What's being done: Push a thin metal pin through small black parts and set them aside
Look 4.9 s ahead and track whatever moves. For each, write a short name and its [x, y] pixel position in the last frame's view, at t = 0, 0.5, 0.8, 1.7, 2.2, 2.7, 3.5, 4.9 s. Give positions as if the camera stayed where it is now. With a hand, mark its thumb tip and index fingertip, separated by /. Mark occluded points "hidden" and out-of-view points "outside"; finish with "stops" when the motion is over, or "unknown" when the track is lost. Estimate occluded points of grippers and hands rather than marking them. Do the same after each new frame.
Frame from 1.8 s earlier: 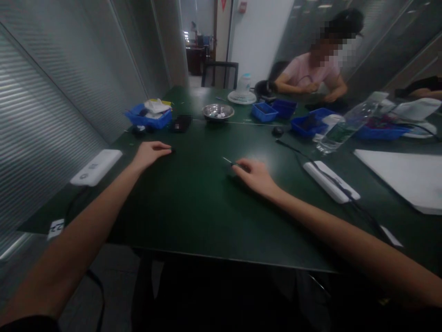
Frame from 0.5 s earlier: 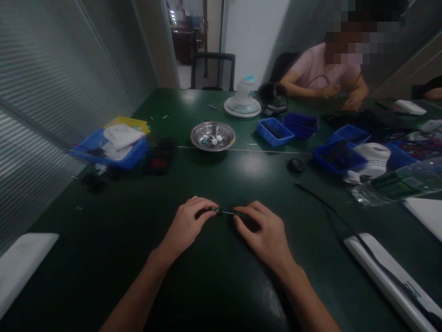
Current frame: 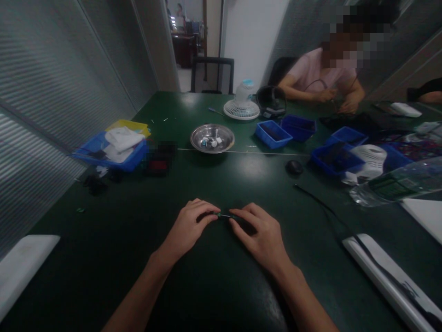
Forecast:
black-handled thin metal pin tool: [236, 219] [244, 212] [251, 208] [251, 226] [261, 250] [261, 251] [247, 265] [244, 279]
small black part with green insert: [218, 216] [219, 213] [223, 246] [205, 263] [140, 204] [137, 201] [219, 261] [226, 276]
left hand: [216, 216]/[221, 215] [215, 217]/[220, 210] [217, 246]/[221, 242] [197, 265]/[210, 262] [138, 209]/[140, 201] [140, 207]/[137, 197] [216, 265]/[224, 256] [221, 284]/[233, 262]
right hand: [234, 221]/[230, 213] [242, 212]/[237, 207] [248, 207]/[244, 204] [247, 226]/[242, 221] [259, 251]/[251, 243] [260, 253]/[253, 245] [246, 269]/[238, 256] [237, 284]/[228, 271]

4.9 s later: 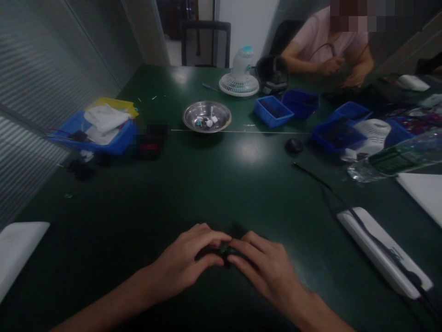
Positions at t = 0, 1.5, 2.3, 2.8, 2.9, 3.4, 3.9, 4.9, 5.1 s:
black-handled thin metal pin tool: [242, 254] [254, 238] [254, 239] [253, 240] [254, 240] [252, 241] [246, 247] [245, 256] [251, 246]
small black part with green insert: [223, 252] [132, 174] [133, 174] [134, 174] [134, 175] [148, 183] [216, 239] [227, 255] [224, 252]
left hand: [219, 259]/[231, 239] [130, 174]/[128, 167] [129, 177]/[128, 170] [127, 174]/[126, 167] [128, 174]/[128, 167] [147, 186]/[146, 182] [214, 245]/[223, 238] [219, 259]/[233, 249] [217, 259]/[232, 231]
right hand: [234, 259]/[226, 247] [251, 240]/[245, 233] [250, 242]/[243, 234] [250, 241]/[243, 235] [250, 241]/[243, 234] [249, 243]/[242, 235] [244, 253]/[236, 243] [239, 261]/[231, 248] [247, 250]/[241, 240]

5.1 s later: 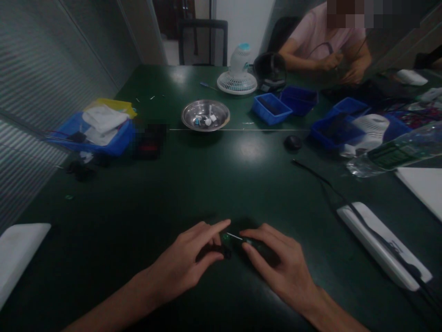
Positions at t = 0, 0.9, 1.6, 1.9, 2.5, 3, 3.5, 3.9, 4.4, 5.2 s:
black-handled thin metal pin tool: [251, 243] [260, 232] [259, 231] [258, 231] [256, 232] [249, 248] [245, 253] [245, 250] [257, 235] [258, 234]
small black part with green insert: [225, 249] [206, 219] [111, 175] [114, 177] [145, 180] [217, 244] [217, 248] [219, 250] [236, 250] [135, 193]
left hand: [218, 256]/[232, 228] [194, 226]/[206, 214] [108, 179]/[107, 172] [110, 178]/[108, 173] [144, 186]/[146, 177] [213, 247]/[224, 240] [214, 249]/[226, 244] [214, 254]/[227, 230] [234, 257]/[240, 250] [135, 199]/[130, 181]
right hand: [247, 246]/[241, 237] [257, 233]/[250, 227] [255, 232]/[250, 227] [255, 232]/[249, 226] [253, 235]/[247, 228] [245, 253]/[238, 245] [240, 259]/[233, 250] [242, 258]/[235, 247] [254, 236]/[249, 229] [255, 236]/[250, 229]

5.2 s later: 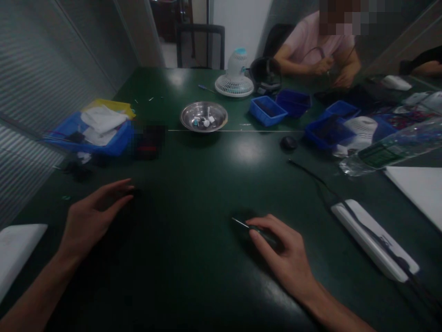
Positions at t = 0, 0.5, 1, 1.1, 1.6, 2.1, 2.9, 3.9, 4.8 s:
black-handled thin metal pin tool: [256, 231] [256, 231] [256, 232] [256, 232] [248, 239] [243, 250] [250, 243] stops
small black part with green insert: [135, 193] [130, 190] [128, 189] [128, 189] [188, 222] [222, 243] [202, 239] [109, 196] [113, 196]
left hand: [134, 198]/[129, 181] [123, 195]/[124, 186] [125, 192]/[122, 182] [125, 192]/[123, 183] [186, 225]/[190, 219] [219, 246]/[228, 239] [186, 238]/[202, 232] [98, 195]/[101, 190] [96, 202]/[104, 194]
right hand: [253, 233]/[248, 226] [253, 232]/[247, 226] [253, 233]/[247, 227] [253, 234]/[247, 227] [244, 241]/[238, 234] [236, 255]/[229, 244] [246, 246]/[239, 236] stops

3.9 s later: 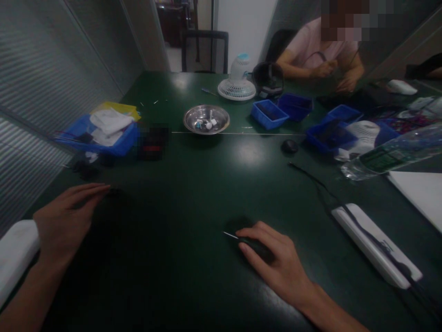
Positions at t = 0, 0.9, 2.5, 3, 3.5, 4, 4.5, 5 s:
black-handled thin metal pin tool: [249, 243] [249, 243] [248, 241] [249, 244] [244, 244] [240, 242] [236, 244] [235, 247]
small black part with green insert: [114, 194] [117, 194] [118, 195] [119, 192] [119, 193] [204, 231] [209, 235] [213, 238]
left hand: [104, 192]/[107, 188] [102, 200]/[109, 191] [109, 204]/[109, 196] [115, 196]/[112, 191] [116, 197]/[112, 191] [198, 235]/[203, 231] [204, 239]/[213, 234] [207, 244]/[217, 237]
right hand: [245, 246]/[238, 237] [244, 246]/[238, 236] [243, 245]/[237, 237] [245, 247]/[238, 238] [242, 249]/[235, 238] [238, 246]/[230, 234] [234, 249]/[226, 236] [232, 253]/[224, 239]

